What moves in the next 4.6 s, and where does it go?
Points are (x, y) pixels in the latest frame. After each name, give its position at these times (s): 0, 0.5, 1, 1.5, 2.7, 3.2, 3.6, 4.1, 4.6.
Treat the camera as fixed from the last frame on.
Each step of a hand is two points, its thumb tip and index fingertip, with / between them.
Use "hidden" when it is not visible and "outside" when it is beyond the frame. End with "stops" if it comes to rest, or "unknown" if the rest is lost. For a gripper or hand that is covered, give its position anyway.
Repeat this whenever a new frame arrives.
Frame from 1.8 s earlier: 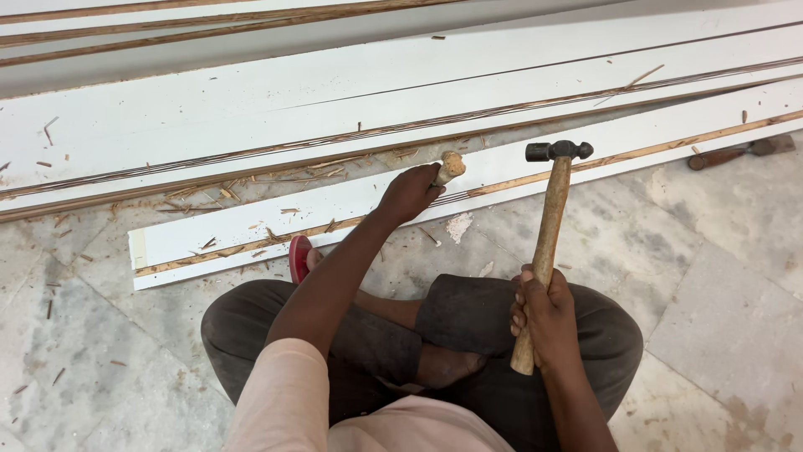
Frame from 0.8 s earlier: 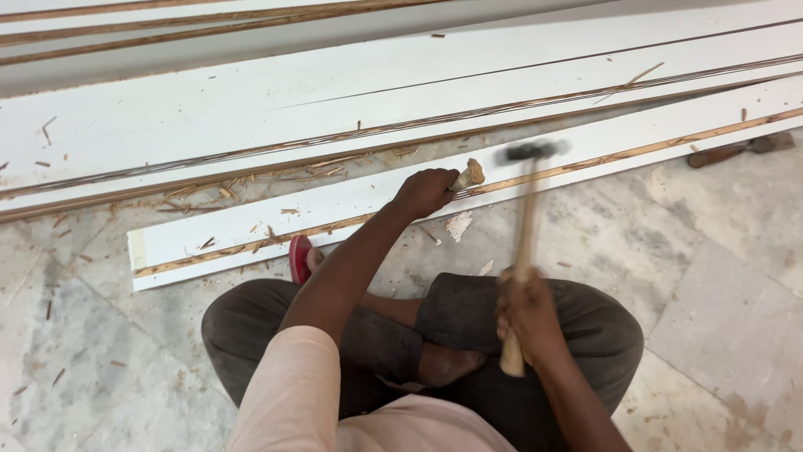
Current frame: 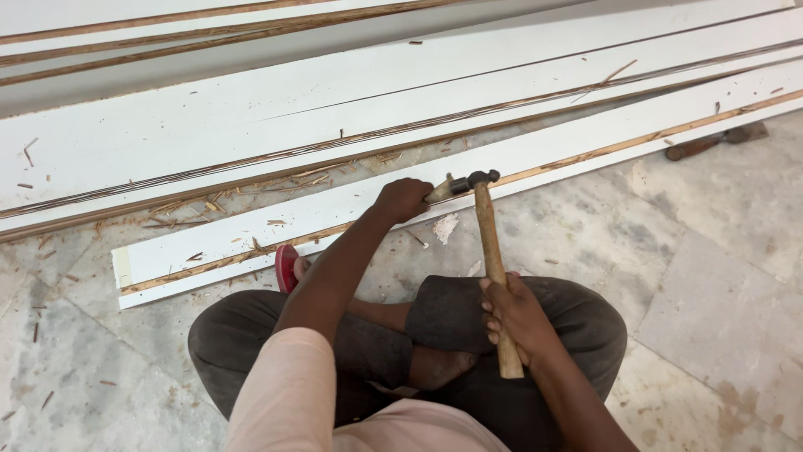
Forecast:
ball-peen hammer with wooden handle: (491, 245) (582, 200) (568, 200) (547, 210) (612, 208) (499, 246) (478, 249) (553, 222) (474, 248)
chisel with worn pale wooden handle: (428, 197) (430, 194) (435, 195) (410, 198) (435, 198) (435, 197) (416, 201) (419, 193) (412, 204)
left hand: (428, 206)/(426, 199) (434, 204)/(430, 192) (437, 205)/(433, 195) (412, 209)/(409, 200) (440, 208)/(433, 197) (437, 207)/(434, 194) (417, 210)/(417, 199) (428, 207)/(421, 195) (416, 214)/(413, 201)
right hand: (480, 283)/(488, 291) (548, 252)/(545, 257) (540, 256)/(538, 257) (520, 260)/(518, 260) (567, 259)/(563, 259) (492, 280)/(495, 283) (467, 292)/(467, 293) (528, 263)/(527, 267) (463, 290)/(467, 295)

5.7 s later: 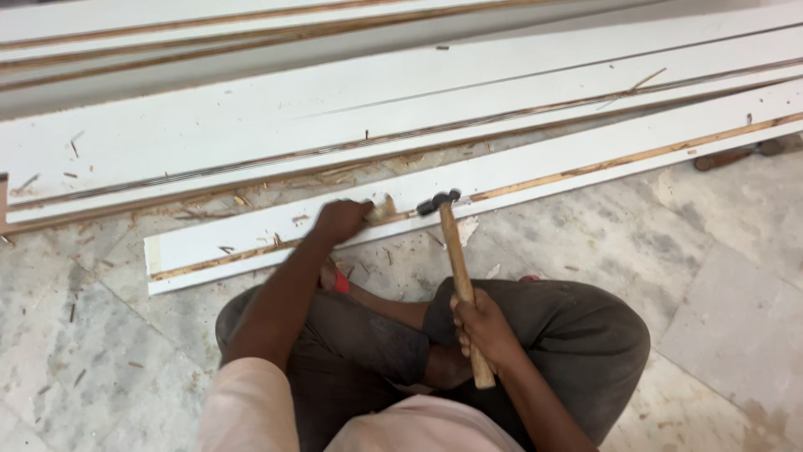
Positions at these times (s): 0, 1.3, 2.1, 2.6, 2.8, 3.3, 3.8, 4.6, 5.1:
ball-peen hammer with wooden handle: (458, 264) (532, 225) (534, 221) (534, 221) (535, 219) (504, 221) (423, 228) (476, 216) (493, 222)
chisel with worn pale wooden handle: (365, 215) (338, 219) (374, 182) (372, 177) (371, 178) (378, 179) (375, 179) (387, 183) (377, 175)
left hand: (368, 220)/(371, 210) (338, 215)/(339, 209) (385, 185)/(379, 178) (382, 183)/(379, 173) (382, 180)/(379, 170) (386, 184)/(382, 174) (387, 184)/(382, 175) (392, 188)/(387, 176) (385, 181)/(381, 168)
right hand: (453, 302)/(456, 306) (512, 257)/(513, 260) (511, 256)/(515, 262) (513, 259)/(518, 263) (513, 259)/(517, 262) (489, 269)/(491, 268) (428, 277)/(442, 263) (474, 281)/(477, 280) (476, 281)/(479, 283)

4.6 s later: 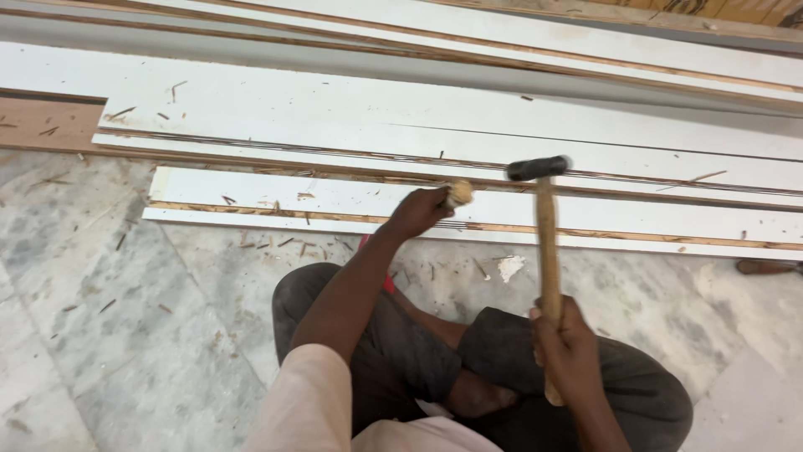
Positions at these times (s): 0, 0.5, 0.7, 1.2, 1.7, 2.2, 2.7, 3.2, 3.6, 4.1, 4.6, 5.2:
ball-peen hammer with wooden handle: (548, 251) (561, 261) (565, 257) (605, 261) (574, 261) (536, 284) (542, 272) (492, 281) (560, 271) (559, 263) (531, 270) (480, 288)
chisel with worn pale wooden handle: (448, 202) (444, 192) (442, 193) (458, 207) (460, 209) (457, 221) (457, 214) (438, 213) (461, 213) (446, 194) (451, 205) (416, 211)
left hand: (453, 207)/(449, 195) (452, 199)/(449, 186) (450, 201)/(447, 188) (458, 215)/(460, 201) (454, 216)/(456, 208) (460, 222)/(463, 221) (456, 213)/(461, 212) (444, 213)/(446, 212) (458, 216)/(464, 212) (443, 203)/(453, 184) (445, 210)/(449, 202) (412, 213)/(419, 210)
right hand: (535, 312)/(535, 312) (534, 312)/(534, 315) (538, 313)/(536, 312) (536, 303)/(537, 305) (532, 304)/(531, 309) (506, 315)/(506, 316) (505, 309)/(505, 307) (476, 307)/(476, 313) (532, 302)/(532, 308) (531, 300)/(529, 305) (493, 302)/(494, 302) (469, 318)/(469, 324)

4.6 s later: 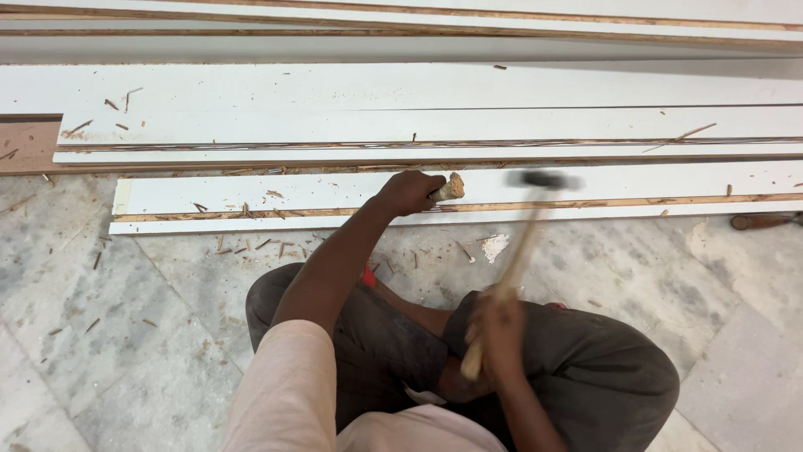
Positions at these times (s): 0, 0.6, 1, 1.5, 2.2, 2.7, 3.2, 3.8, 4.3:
ball-peen hammer with wooden handle: (517, 256) (469, 278) (530, 261) (564, 244) (517, 249) (525, 248) (498, 258) (507, 264) (518, 260)
chisel with worn pale wooden handle: (435, 195) (402, 204) (404, 186) (419, 197) (421, 199) (424, 201) (420, 206) (412, 195) (413, 198)
left hand: (430, 200)/(434, 191) (398, 206)/(405, 202) (411, 195)/(405, 181) (422, 204)/(423, 187) (424, 208)/(427, 194) (424, 210)/(427, 198) (418, 214)/(417, 207) (417, 204)/(413, 189) (418, 208)/(416, 190)
right hand: (481, 292)/(482, 292) (458, 309)/(460, 315) (506, 293)/(505, 296) (534, 288)/(532, 289) (493, 296)/(493, 300) (486, 298)/(488, 299) (466, 306)/(466, 303) (486, 302)/(486, 305) (498, 300)/(496, 302)

